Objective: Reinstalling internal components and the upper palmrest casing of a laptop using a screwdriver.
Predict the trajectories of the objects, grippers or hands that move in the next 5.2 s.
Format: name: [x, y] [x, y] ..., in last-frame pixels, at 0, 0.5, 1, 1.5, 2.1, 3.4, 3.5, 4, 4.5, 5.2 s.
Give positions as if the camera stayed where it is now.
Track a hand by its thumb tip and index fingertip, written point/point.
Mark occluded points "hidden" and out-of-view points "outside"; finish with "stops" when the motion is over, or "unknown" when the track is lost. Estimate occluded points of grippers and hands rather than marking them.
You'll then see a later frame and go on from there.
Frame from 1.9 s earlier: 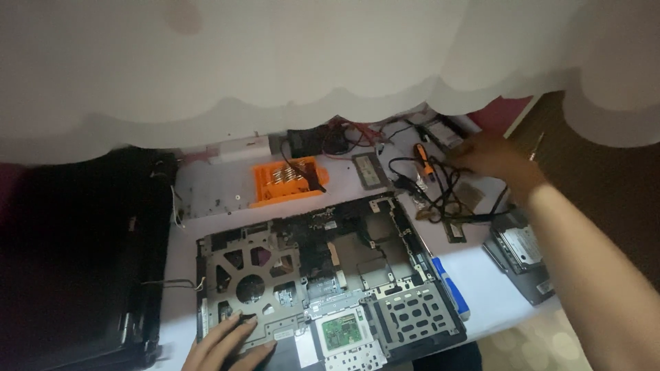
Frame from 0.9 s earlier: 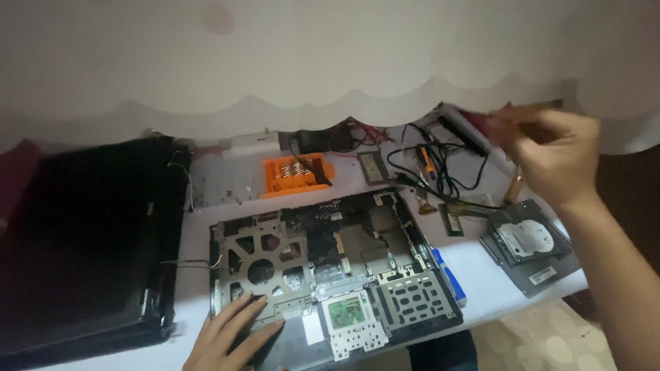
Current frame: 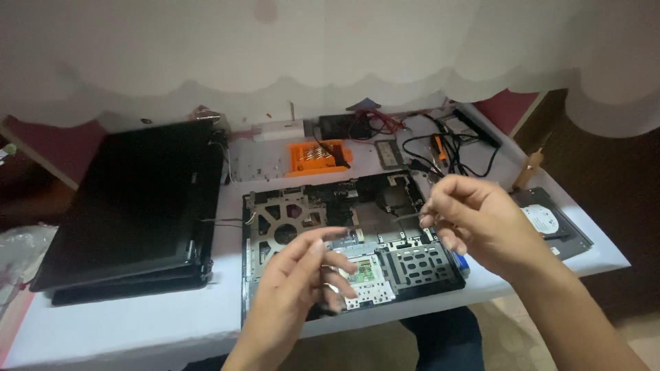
laptop palmrest casing with metal frame: [349, 247] [349, 247] [349, 247] [349, 247] [349, 247] [349, 247] [349, 247] [349, 247] [347, 256] [410, 322]
thin black cable with white connectors: [376, 225] [356, 246] [359, 217] [371, 216] [346, 276] [353, 300] [370, 293] [393, 282] [375, 258] [456, 323]
left hand: [323, 244]/[346, 230] [305, 264]/[319, 252] [302, 283]/[312, 270] [303, 285]/[314, 259] [291, 231]/[289, 223] [277, 288]/[277, 278] [291, 300]/[289, 294] [382, 279]/[385, 281] [362, 265]/[368, 270] [408, 329]/[414, 325]
right hand: [431, 197]/[435, 212] [440, 232]/[421, 215] [484, 192]/[487, 177] [495, 221]/[494, 209] [415, 345]/[406, 336] [452, 264]/[449, 250] [456, 269]/[451, 258] [408, 253]/[397, 254] [414, 230]/[432, 222] [479, 269]/[422, 230]

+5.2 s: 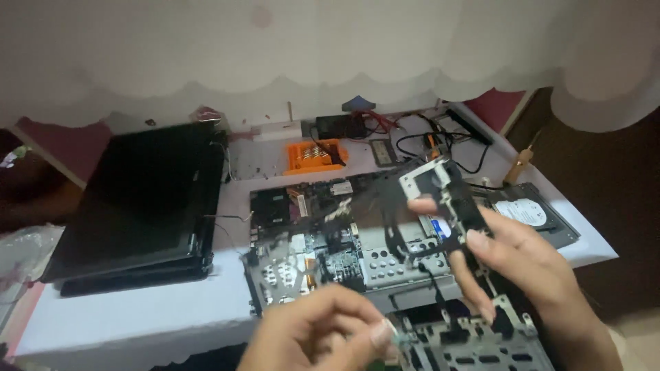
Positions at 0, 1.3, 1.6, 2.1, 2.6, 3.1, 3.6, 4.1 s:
laptop palmrest casing with metal frame: [397, 294] [366, 248] [344, 251] [340, 249] [344, 249] [346, 272] [352, 264] [352, 267]
thin black cable with white connectors: [435, 289] [295, 322] [279, 319] [258, 315] [243, 312] [245, 238] [253, 222] [253, 220]
left hand: [393, 296]/[399, 294] [301, 232]/[319, 221] [254, 235]/[270, 223] [249, 235]/[265, 231] [234, 230]/[260, 229] [246, 232]/[255, 228] [248, 224]/[257, 221] [248, 223]/[266, 217]
right hand: [453, 239]/[406, 211] [293, 333]/[291, 215] [252, 305]/[270, 232] [246, 292]/[260, 238] [244, 288]/[259, 233] [252, 232]/[254, 232] [259, 222]/[261, 220] [259, 216]/[263, 215]

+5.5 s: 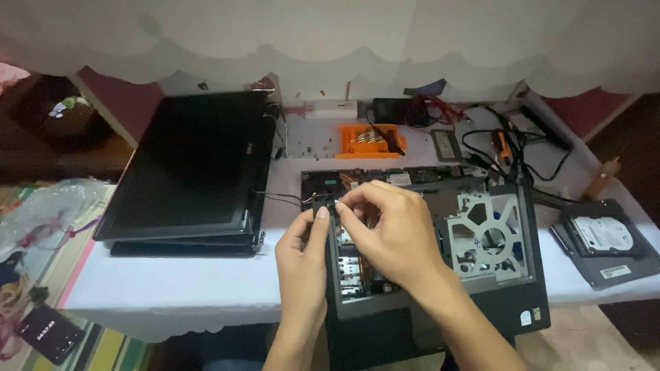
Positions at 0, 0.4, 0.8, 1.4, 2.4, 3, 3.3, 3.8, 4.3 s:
laptop palmrest casing with metal frame: [433, 274] [434, 274] [435, 274] [439, 275] [441, 273] [439, 272] [442, 270] [443, 266] [425, 206]
left hand: [322, 211]/[340, 212] [326, 216]/[334, 218] [328, 218]/[336, 223] [329, 217]/[336, 222] [332, 215]/[338, 219] [336, 213]/[336, 220] [334, 215]/[339, 223] [324, 210]/[335, 232] [285, 204]/[306, 224]
right hand: [342, 208]/[341, 214] [334, 212]/[335, 211] [338, 209]/[336, 211] [344, 212]/[339, 213] [341, 208]/[326, 202] [345, 210]/[342, 207] [346, 211]/[346, 217] [345, 212]/[359, 213] [378, 309]/[376, 264]

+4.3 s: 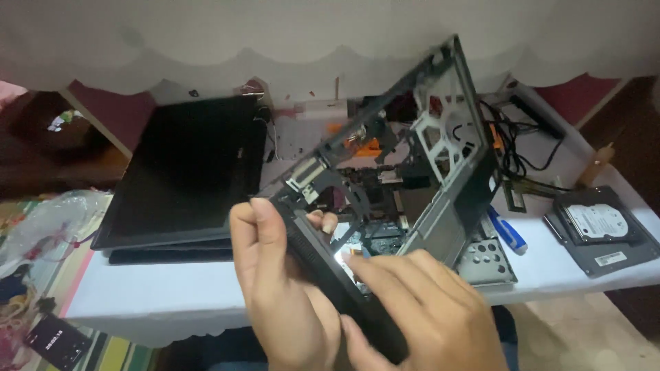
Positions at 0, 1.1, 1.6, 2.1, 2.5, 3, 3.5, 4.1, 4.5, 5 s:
laptop palmrest casing with metal frame: [392, 201] [383, 241] [383, 216] [387, 217] [379, 223] [379, 228] [379, 230] [379, 231] [380, 225] [382, 226]
thin black cable with white connectors: hidden [430, 205] [417, 186] [412, 176] [393, 172] [393, 173] [378, 169] [367, 172] [378, 169] [375, 170]
left hand: [255, 206]/[278, 224] [360, 155]/[367, 154] [349, 157]/[360, 158] [353, 162]/[361, 159] [347, 162]/[350, 162] [350, 165]/[346, 165] [353, 168]/[348, 166] stops
right hand: [350, 304]/[346, 260] [418, 179]/[393, 174] [380, 168]/[369, 161] [393, 182]/[384, 165] [395, 175]/[392, 175] [398, 180]/[394, 175] [381, 172]/[381, 169] [369, 174]/[372, 169] [379, 171]/[374, 163] [378, 173]/[379, 171]

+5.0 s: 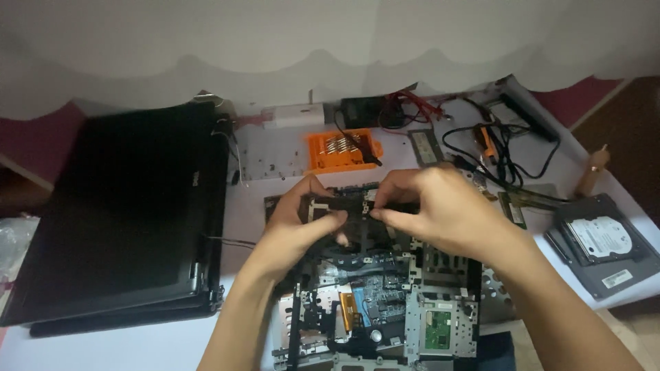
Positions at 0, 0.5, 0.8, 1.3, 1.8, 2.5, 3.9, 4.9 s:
thin black cable with white connectors: [371, 214] [380, 216] [380, 226] [375, 227] [381, 230] [384, 229] [390, 210] [393, 220]
left hand: [344, 218]/[333, 210] [361, 219]/[367, 209] [357, 224]/[363, 213] [355, 226]/[363, 215] [356, 230]/[362, 220] [356, 229]/[364, 217] [375, 202]/[377, 212] [386, 211]/[380, 218]
right hand: [376, 219]/[375, 214] [381, 200]/[368, 196] [400, 220]/[389, 209] [392, 238]/[380, 225] [410, 242]/[400, 228] [399, 237]/[393, 225] [408, 225]/[404, 211] [402, 237]/[395, 221]

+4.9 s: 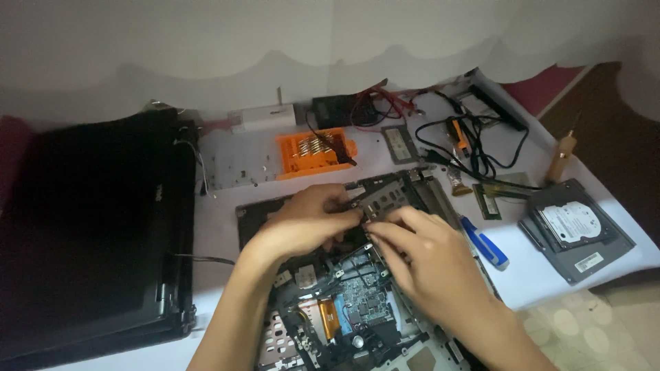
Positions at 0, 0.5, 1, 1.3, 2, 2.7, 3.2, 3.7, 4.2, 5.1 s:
laptop palmrest casing with metal frame: [371, 299] [372, 299] [372, 297] [373, 297] [374, 299] [375, 299] [376, 300] [375, 298] [381, 293] [383, 291]
thin black cable with white connectors: [366, 224] [366, 224] [372, 233] [375, 240] [380, 248] [380, 252] [380, 255] [378, 249] [387, 255] [388, 247]
left hand: [359, 215]/[353, 222] [361, 216]/[348, 222] [360, 210]/[351, 221] [363, 217]/[351, 219] [366, 214]/[349, 218] [370, 216]/[362, 215] [370, 218]/[355, 214] [367, 217]/[356, 216] [357, 214]/[352, 204] [356, 210]/[349, 204]
right hand: [376, 241]/[369, 224] [379, 244]/[369, 229] [383, 249]/[380, 226] [384, 259]/[377, 238] [389, 263]/[385, 251] [391, 273]/[383, 257] [392, 274]/[385, 265] [391, 274]/[378, 253] [401, 286]/[396, 263] [415, 259]/[408, 242]

